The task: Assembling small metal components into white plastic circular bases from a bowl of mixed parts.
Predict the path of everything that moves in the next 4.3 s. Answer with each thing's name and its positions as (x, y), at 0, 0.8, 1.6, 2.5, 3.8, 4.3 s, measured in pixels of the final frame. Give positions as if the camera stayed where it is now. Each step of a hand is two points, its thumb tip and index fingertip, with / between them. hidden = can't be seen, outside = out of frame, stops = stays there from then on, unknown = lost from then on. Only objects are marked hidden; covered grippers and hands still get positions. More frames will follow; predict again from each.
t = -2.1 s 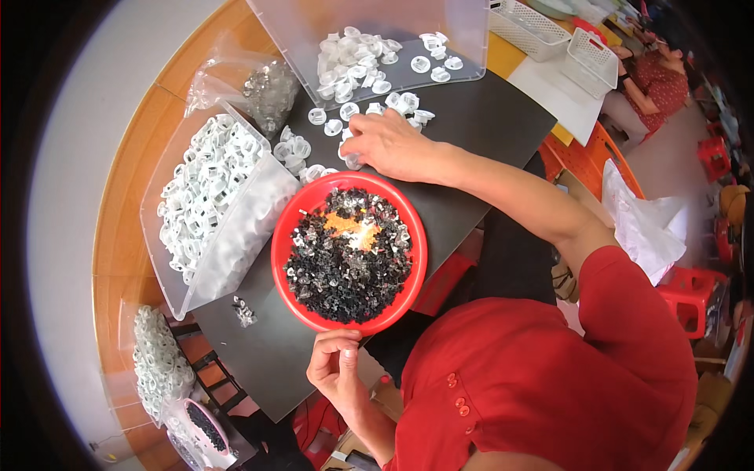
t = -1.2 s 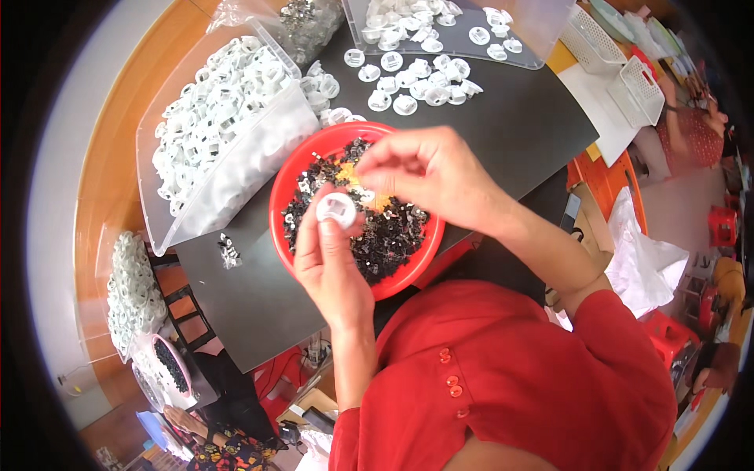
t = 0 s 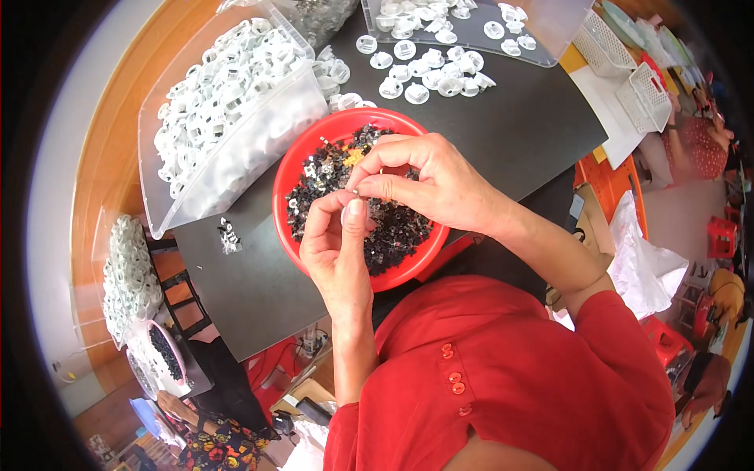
white plastic circular base: (351, 215) (363, 201) (365, 205) (360, 195) (313, 230) (296, 183)
left hand: (357, 202)/(354, 196) (341, 201)/(351, 177) (337, 200)/(357, 181) (356, 197)/(349, 169) (301, 237)/(301, 208) (275, 177)/(291, 161)
right hand: (364, 189)/(357, 185) (380, 185)/(387, 179) (388, 208)/(385, 204) (379, 190)/(374, 187) (352, 151)/(356, 147) (314, 141)/(318, 133)

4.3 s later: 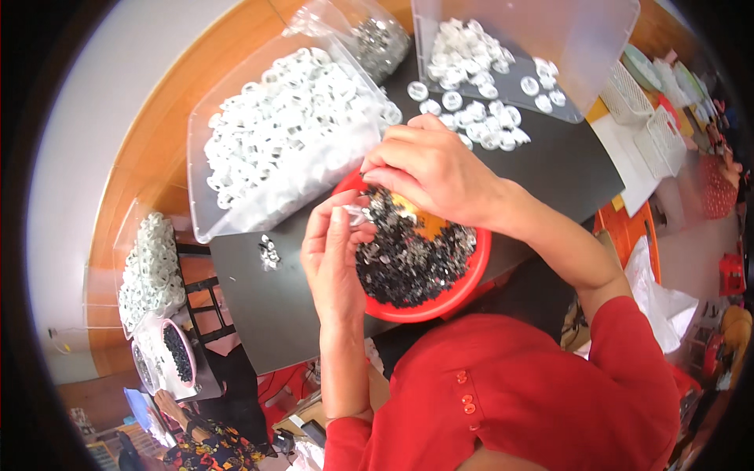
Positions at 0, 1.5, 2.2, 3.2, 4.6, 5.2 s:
white plastic circular base: (355, 215) (312, 92) (315, 99) hidden hidden hidden
small black and metal component: hidden (309, 83) (315, 99) hidden hidden hidden
left hand: (337, 207)/(351, 195) (298, 98)/(306, 75) (313, 115)/(305, 86) (206, 115)/(268, 77) (346, 100)/(335, 83) (334, 99)/(329, 91)
right hand: (377, 181)/(381, 173) (335, 88)/(341, 79) (339, 95)/(341, 86) (397, 39)/(407, 38) (377, 82)/(333, 63) (361, 64)/(354, 63)

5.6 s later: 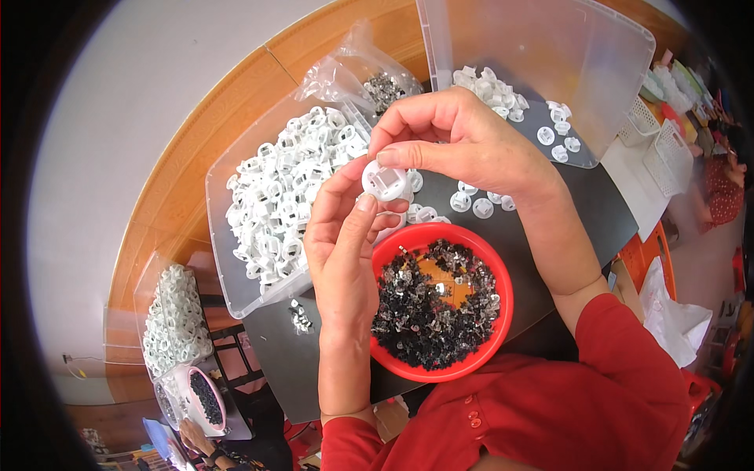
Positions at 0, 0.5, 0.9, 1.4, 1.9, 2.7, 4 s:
white plastic circular base: (385, 181) (381, 170) (356, 173) (312, 178) (291, 188) (346, 232) (401, 230)
left hand: (370, 195)/(362, 161) (372, 192)/(372, 157) (334, 195)/(355, 164) (282, 223)/(306, 163) (250, 267)/(270, 164) (324, 219)/(343, 192) (429, 212)/(431, 208)

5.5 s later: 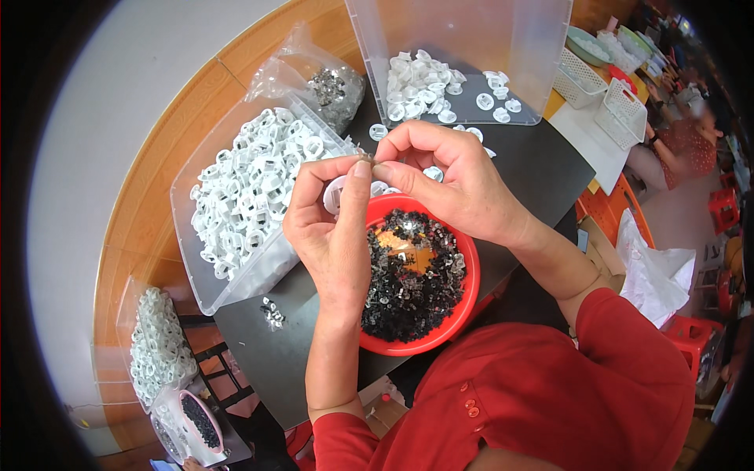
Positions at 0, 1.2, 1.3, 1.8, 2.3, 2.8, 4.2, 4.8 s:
white plastic circular base: (338, 195) (381, 179) (383, 177) (397, 177) (397, 169) (398, 187) (255, 199) (297, 303)
small silver metal clip: (368, 160) (393, 182) (396, 182) hidden hidden hidden hidden hidden
left hand: (360, 168)/(358, 163) (352, 164)/(377, 147) (351, 166)/(375, 149) (365, 170)/(383, 149) (380, 179)/(372, 147) (386, 191)/(383, 160) (246, 221)/(235, 153) (293, 334)/(268, 274)
right hand: (384, 174)/(387, 165) (408, 178)/(410, 173) (409, 182)/(410, 177) (416, 174)/(413, 162) (418, 170)/(414, 165) (430, 198)/(436, 186) (503, 166)/(504, 166) (495, 167)/(496, 166)

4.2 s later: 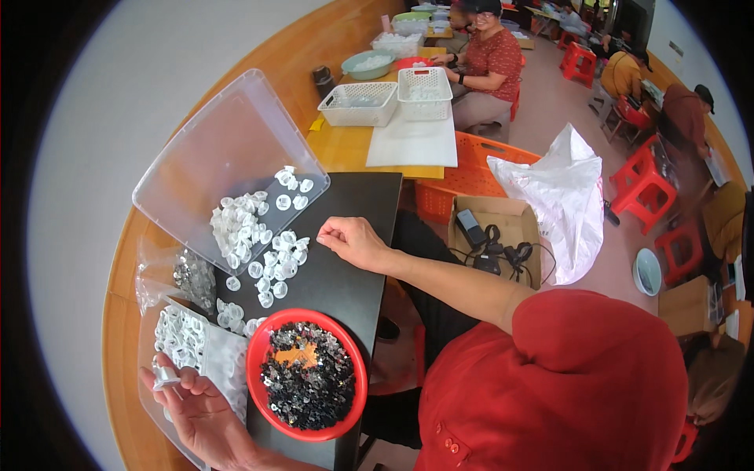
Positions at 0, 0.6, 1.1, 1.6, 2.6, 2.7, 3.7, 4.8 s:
white plastic circular base: (164, 378) (221, 428) (319, 427) (316, 420) hidden hidden (318, 419) (321, 423)
left hand: (163, 392)/(141, 357) (227, 447)/(197, 418) (319, 437)/(299, 424) (321, 429)/(300, 418) unknown
right hand: (319, 239)/(323, 238) (317, 244)/(321, 241) (302, 303)/(300, 298) (283, 330)/(284, 328) (303, 332)/(303, 329) (304, 331)/(303, 330) (306, 326)/(310, 320) (290, 349)/(283, 348)

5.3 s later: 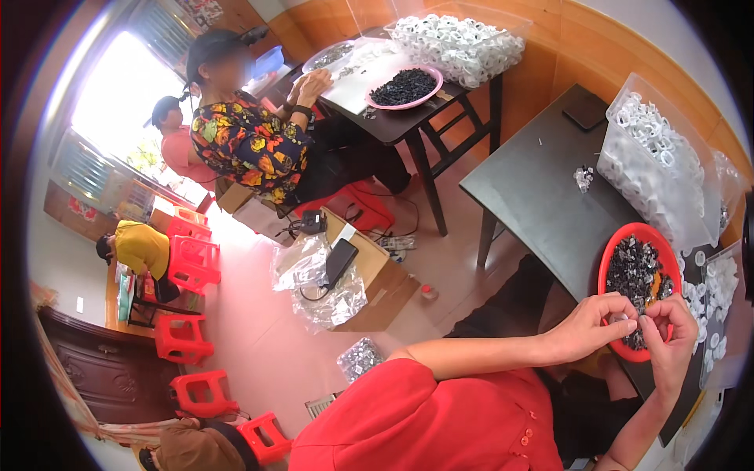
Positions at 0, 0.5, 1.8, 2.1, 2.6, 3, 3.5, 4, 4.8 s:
white plastic circular base: (619, 319) (610, 314) hidden (710, 228) (708, 227) (710, 225) (713, 223) (714, 225) (709, 220)
left hand: (633, 325)/(630, 327) (625, 319)/(624, 322) (718, 223)/(715, 235) (716, 217)/(713, 228) (714, 211)/(712, 226) (716, 214)/(714, 228) (715, 211)/(718, 213) (714, 220)/(716, 209) (713, 212)/(710, 204)
right hand: (647, 321)/(652, 317) (635, 317)/(641, 316) (730, 234)/(726, 230) (726, 232)/(725, 233) (726, 237)/(726, 238) (725, 235)/(728, 239) (727, 236)/(730, 236) (730, 234)/(734, 235) (725, 237)/(729, 233)

